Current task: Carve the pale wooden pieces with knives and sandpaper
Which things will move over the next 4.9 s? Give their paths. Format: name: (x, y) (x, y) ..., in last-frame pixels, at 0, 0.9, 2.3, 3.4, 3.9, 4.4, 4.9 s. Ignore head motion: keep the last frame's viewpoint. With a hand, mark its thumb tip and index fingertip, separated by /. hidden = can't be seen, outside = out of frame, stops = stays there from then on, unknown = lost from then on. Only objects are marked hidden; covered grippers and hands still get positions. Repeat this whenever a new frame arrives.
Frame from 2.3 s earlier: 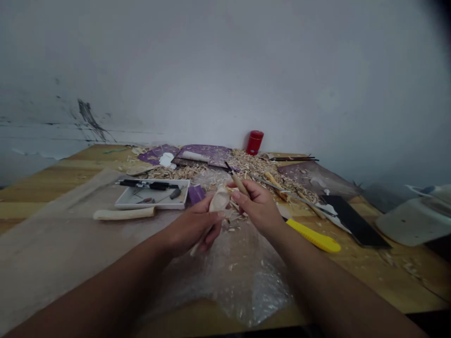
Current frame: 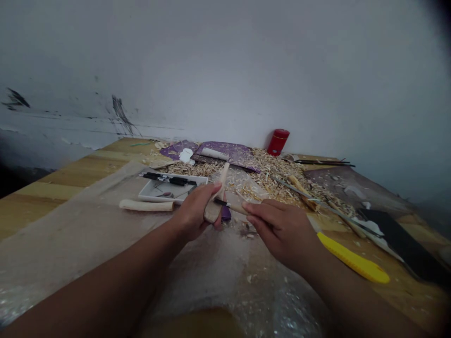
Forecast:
pale carved wooden spoon: (216, 200) (214, 195) (214, 197) (210, 179) (226, 220) (210, 190) (221, 185)
small wooden-handled carving knife: (238, 208) (240, 204) (237, 205) (251, 186) (249, 196) (247, 196) (240, 205)
left hand: (219, 185)/(222, 207) (216, 179)/(220, 201) (217, 181)/(224, 203) (228, 191)/(222, 199) (236, 198)/(251, 208) (234, 197)/(238, 201) (233, 200)/(231, 206)
right hand: (254, 219)/(241, 210) (257, 217)/(248, 205) (249, 215)/(240, 205) (261, 201)/(259, 191) (248, 210)/(246, 203) (247, 207)/(244, 213) (259, 215)/(245, 201)

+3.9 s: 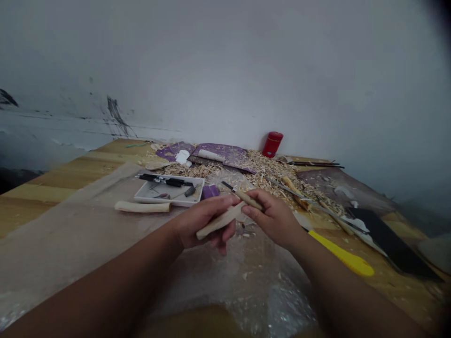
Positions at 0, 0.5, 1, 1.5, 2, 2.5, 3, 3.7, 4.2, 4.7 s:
pale carved wooden spoon: (223, 220) (207, 190) (218, 186) (221, 193) (221, 196) (214, 190) (219, 195) (217, 194) (215, 189) (219, 197)
small wooden-handled carving knife: (245, 196) (242, 196) (236, 205) (242, 207) (239, 211) (230, 210) (237, 210) (234, 211) (229, 208) (236, 212)
left hand: (232, 198)/(246, 207) (230, 196)/(234, 201) (229, 199)/(227, 205) (232, 205)/(227, 207) (230, 215)/(227, 214) (228, 212)/(222, 212) (231, 214)/(223, 213) (225, 214)/(226, 214) (231, 212)/(225, 211) (226, 219)/(223, 216)
right hand: (244, 209)/(241, 202) (243, 207)/(240, 212) (254, 214)/(241, 200) (258, 220)/(244, 204) (256, 225)/(242, 212) (245, 227)/(233, 206) (257, 221)/(240, 208) (251, 226)/(236, 210) (245, 222)/(230, 206) (256, 223)/(236, 210)

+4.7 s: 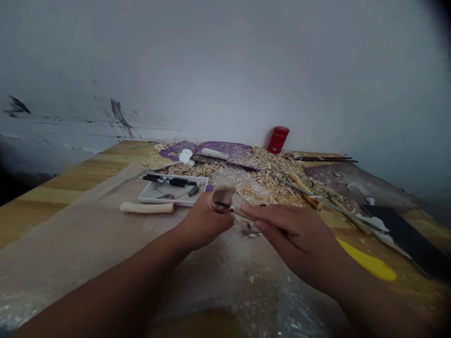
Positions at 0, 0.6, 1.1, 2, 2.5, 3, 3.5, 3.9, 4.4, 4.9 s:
pale carved wooden spoon: (223, 196) (218, 192) (219, 190) (219, 193) (217, 189) (219, 192) (220, 191) (216, 184) (219, 185) (222, 189)
small wooden-handled carving knife: (241, 212) (233, 213) (235, 210) (232, 212) (231, 211) (237, 210) (237, 209) (231, 205) (237, 204) (241, 207)
left hand: (231, 219)/(228, 216) (229, 217)/(223, 215) (233, 216)/(228, 212) (232, 219)/(226, 216) (235, 210)/(225, 213) (231, 212)/(228, 212) (230, 213)/(228, 212) (236, 207)/(229, 209) (230, 208)/(224, 207) (231, 210)/(227, 206)
right hand: (263, 224)/(241, 211) (256, 235)/(236, 210) (251, 223)/(235, 209) (256, 232)/(234, 211) (248, 225)/(230, 210) (260, 227)/(240, 210) (257, 226)/(238, 209) (251, 227)/(234, 206) (256, 220)/(240, 206) (259, 223)/(243, 210)

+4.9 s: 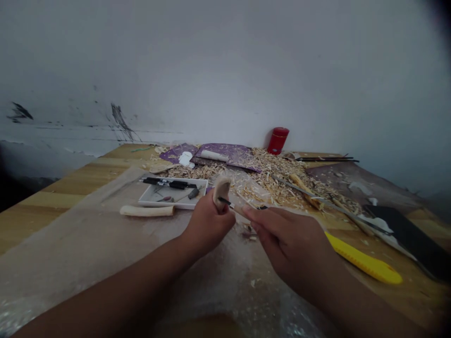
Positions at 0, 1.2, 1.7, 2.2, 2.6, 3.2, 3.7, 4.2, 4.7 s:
small wooden-handled carving knife: (240, 209) (243, 209) (238, 211) (244, 196) (241, 203) (245, 209) (236, 203) (239, 202) (243, 205)
right hand: (259, 226)/(242, 212) (264, 227)/(247, 210) (258, 234)/(239, 212) (259, 212)/(245, 197) (262, 221)/(244, 204) (263, 226)/(247, 215) (253, 223)/(238, 204) (260, 221)/(244, 204) (262, 224)/(247, 210)

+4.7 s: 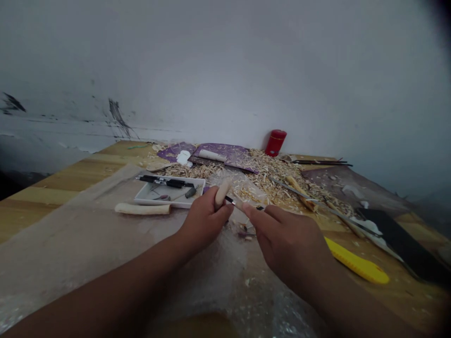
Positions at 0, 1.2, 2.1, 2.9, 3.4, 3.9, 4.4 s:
pale carved wooden spoon: (223, 192) (212, 188) (221, 212) (214, 206) (213, 204) (221, 202) (216, 196)
small wooden-handled carving knife: (240, 205) (237, 201) (243, 227) (239, 226) (233, 220) (240, 216) (235, 213)
left hand: (230, 205)/(227, 205) (231, 198)/(220, 204) (243, 237)/(224, 231) (243, 237)/(225, 224) (242, 229)/(225, 218) (247, 227)/(232, 220) (242, 213)/(226, 214)
right hand: (258, 224)/(244, 210) (259, 223)/(244, 204) (270, 241)/(253, 238) (260, 238)/(245, 235) (253, 234)/(235, 226) (262, 230)/(243, 219) (251, 228)/(234, 216)

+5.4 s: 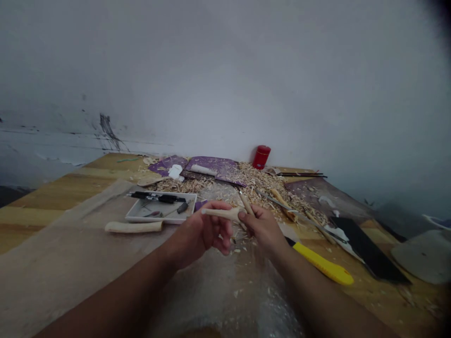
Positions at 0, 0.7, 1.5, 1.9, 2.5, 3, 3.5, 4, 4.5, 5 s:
pale carved wooden spoon: (227, 214) (186, 203) (196, 210) (199, 210) (201, 214) (212, 220) (210, 223) (217, 214) stops
small wooden-handled carving knife: (246, 204) (252, 224) hidden hidden hidden hidden hidden hidden hidden (262, 234)
small scrap of sandpaper: hidden (231, 240) (231, 240) (234, 236) (227, 232) (222, 232) (221, 233) (219, 246) (221, 235) (215, 246)
left hand: (209, 212)/(230, 211) (203, 204)/(196, 204) (215, 213)/(217, 222) (214, 207)/(215, 221) (216, 214)/(222, 224) (218, 210)/(222, 229) (216, 209)/(220, 231) (225, 215)/(222, 236) stops
right hand: (240, 213)/(242, 220) (261, 225)/(264, 228) (236, 220)/(236, 222) (238, 233)/(238, 235) (231, 239)/(230, 237) (227, 237)/(227, 234) (226, 236)/(227, 239) (226, 249)/(228, 254) (227, 240)/(226, 244) (223, 247)/(224, 250)

